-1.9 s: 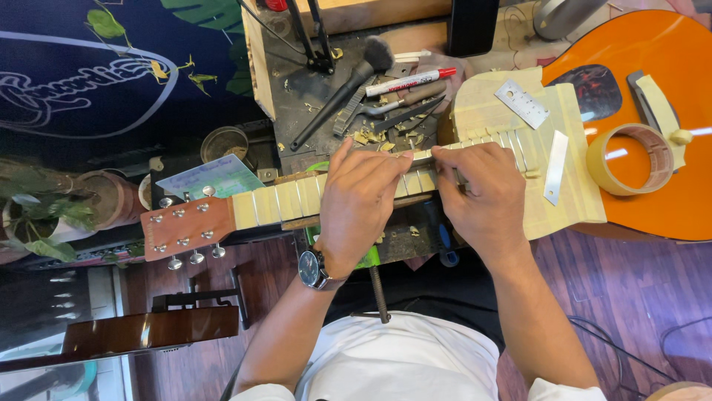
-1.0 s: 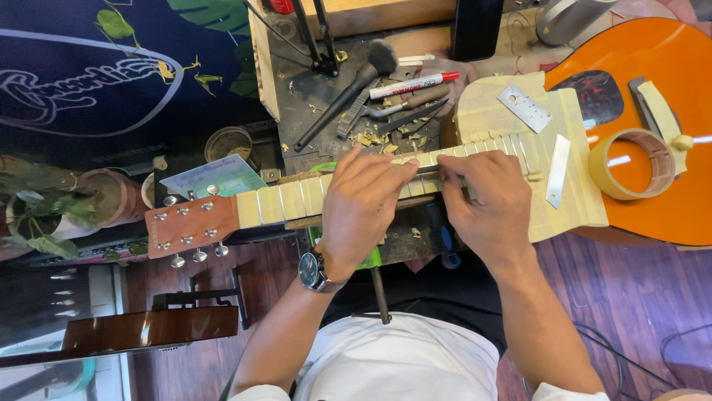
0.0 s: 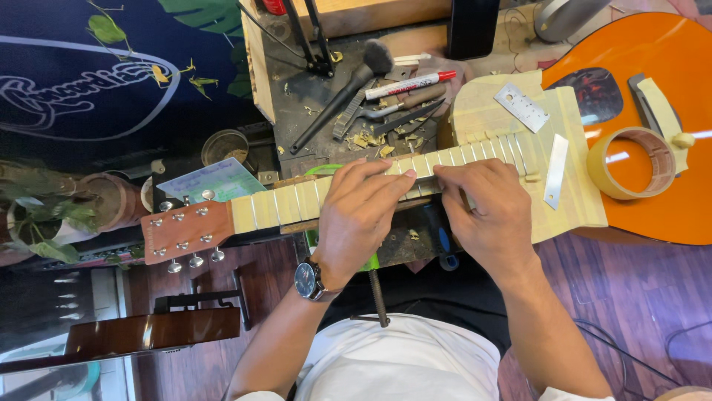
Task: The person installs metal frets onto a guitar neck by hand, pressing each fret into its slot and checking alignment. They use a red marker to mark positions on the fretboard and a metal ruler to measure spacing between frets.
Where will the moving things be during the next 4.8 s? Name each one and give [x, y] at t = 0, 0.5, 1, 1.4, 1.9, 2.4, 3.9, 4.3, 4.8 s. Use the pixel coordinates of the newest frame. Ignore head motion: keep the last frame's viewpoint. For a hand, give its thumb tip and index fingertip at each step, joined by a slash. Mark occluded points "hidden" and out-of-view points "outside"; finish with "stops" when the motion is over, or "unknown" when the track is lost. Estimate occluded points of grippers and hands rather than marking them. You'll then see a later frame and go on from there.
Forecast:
small metal fret-checking straightedge: [425, 180] [428, 191] [428, 192] [428, 194] [426, 195] [433, 151] [431, 149] [430, 151] [433, 165]
left hand: [400, 190]/[414, 176] [405, 197]/[418, 186] [407, 199]/[419, 190] [406, 200]/[419, 191] [406, 201]/[418, 193] [412, 158]/[422, 147] [409, 157]/[419, 152] [408, 158]/[419, 152] [413, 172]/[421, 165]
right hand: [451, 177]/[438, 173] [451, 185]/[440, 184] [451, 186]/[441, 189] [453, 187]/[441, 189] [450, 189]/[439, 191] [453, 153]/[447, 145] [451, 147]/[444, 150] [453, 150]/[443, 148] [456, 163]/[448, 158]

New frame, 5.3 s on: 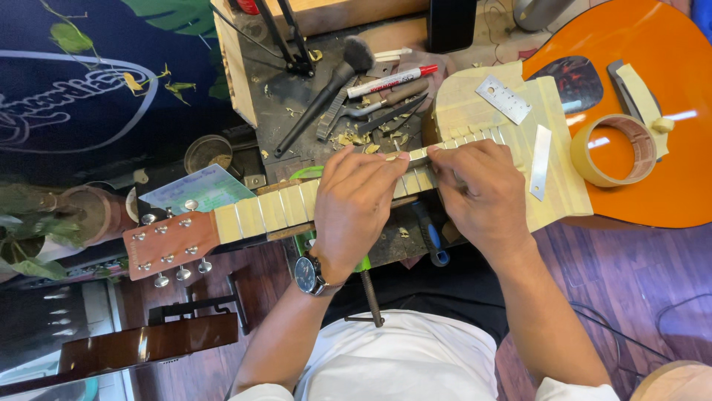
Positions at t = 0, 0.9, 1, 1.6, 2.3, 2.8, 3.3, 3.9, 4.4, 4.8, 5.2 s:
small metal fret-checking straightedge: [418, 163] [424, 186] [425, 187] [426, 187] [429, 189] [430, 187] [429, 189] [429, 142] stops
left hand: [400, 173]/[406, 164] [406, 192]/[415, 183] [408, 193]/[415, 184] [406, 192]/[416, 184] [407, 194]/[418, 185] [409, 193]/[419, 186] [409, 195]/[420, 188] [409, 149]/[417, 139] [408, 153]/[415, 145] stops
right hand: [441, 159]/[432, 161] [445, 179]/[438, 179] [445, 179]/[438, 180] [444, 179]/[440, 182] [453, 181]/[443, 183] [456, 181]/[443, 175] [454, 182]/[439, 183] [451, 141]/[443, 135] [450, 144]/[442, 139] [448, 147]/[442, 147] [447, 147]/[444, 149]

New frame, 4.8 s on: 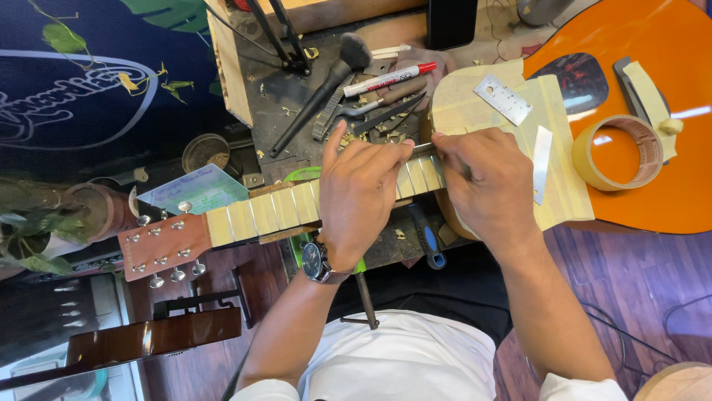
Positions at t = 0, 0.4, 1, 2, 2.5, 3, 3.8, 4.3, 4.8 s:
small metal fret-checking straightedge: [423, 148] [423, 148] [422, 148] [427, 163] [429, 163] [432, 183] stops
left hand: [402, 156]/[408, 153] [403, 155]/[410, 152] [401, 155]/[409, 153] [409, 169]/[414, 163] [410, 168]/[415, 164] [413, 185]/[419, 179] [413, 187]/[420, 180] [413, 192]/[424, 185] [413, 193]/[424, 185]
right hand: [445, 148]/[438, 149] [443, 148]/[440, 151] [444, 147]/[439, 149] [450, 158]/[442, 160] [450, 157]/[444, 162] [455, 174]/[446, 171] [455, 174]/[446, 178] [458, 177]/[447, 181] [460, 179]/[449, 182]

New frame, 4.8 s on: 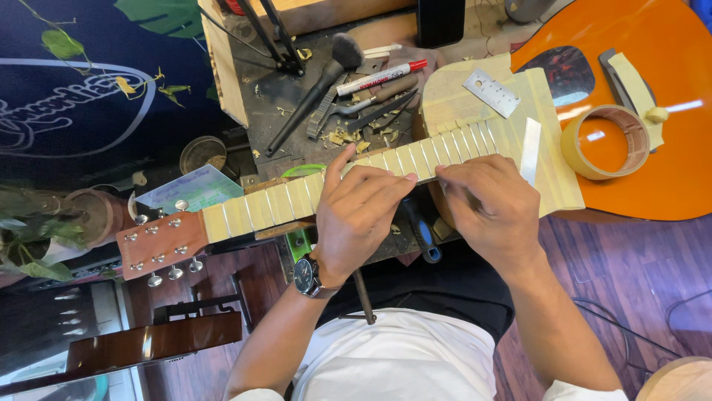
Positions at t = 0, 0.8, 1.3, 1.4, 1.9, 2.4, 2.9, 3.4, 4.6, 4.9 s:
small metal fret-checking straightedge: [426, 180] [425, 181] [426, 182] [421, 188] [422, 202] [407, 244] hidden hidden hidden hidden
white Snowman marker with red lettering: [380, 78] [380, 78] [380, 78] [380, 78] [380, 78] [380, 78] [349, 53] [510, 234] [488, 158] [495, 165]
red marker cap: [418, 66] [418, 66] [418, 66] [418, 66] [418, 66] [424, 126] [430, 191] [436, 264] [418, 303] [414, 302]
left hand: [405, 187]/[416, 178] [407, 188]/[416, 181] [408, 186]/[414, 172] [415, 192]/[416, 178] [412, 205]/[405, 209] [402, 250]/[392, 257] [378, 280]/[354, 290] [442, 273]/[433, 264] [416, 312]/[402, 339] [413, 310]/[399, 338]
right hand: [451, 172]/[441, 175] [453, 174]/[440, 177] [454, 173]/[440, 178] [450, 180]/[438, 187] [526, 184]/[518, 182] [408, 63]/[400, 58] [379, 80]/[379, 52] [465, 257]/[473, 237] [427, 166]/[431, 165] [434, 171]/[437, 171]

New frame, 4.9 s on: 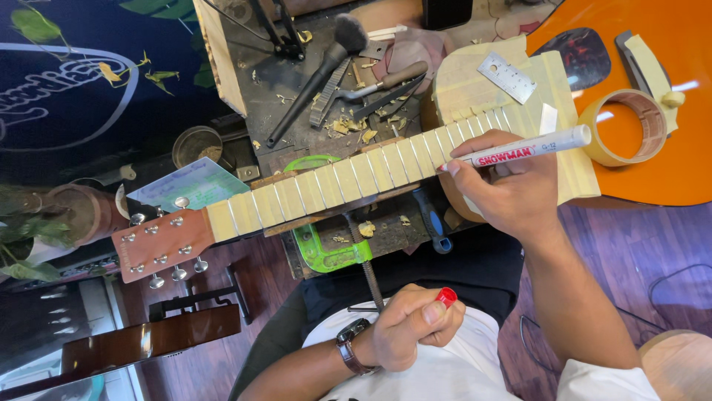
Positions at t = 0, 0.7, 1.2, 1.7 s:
white Snowman marker with red lettering: [515, 151] [541, 175] [500, 230] [399, 58]
red marker cap: [445, 297] [433, 279] [437, 286] hidden
left hand: [441, 304]/[423, 332] [429, 287]/[415, 313] [435, 289]/[417, 313] [399, 234]/[415, 270]
right hand: [451, 159]/[454, 159] [468, 208]/[467, 201] [447, 281]/[436, 268] [411, 82]/[418, 77]

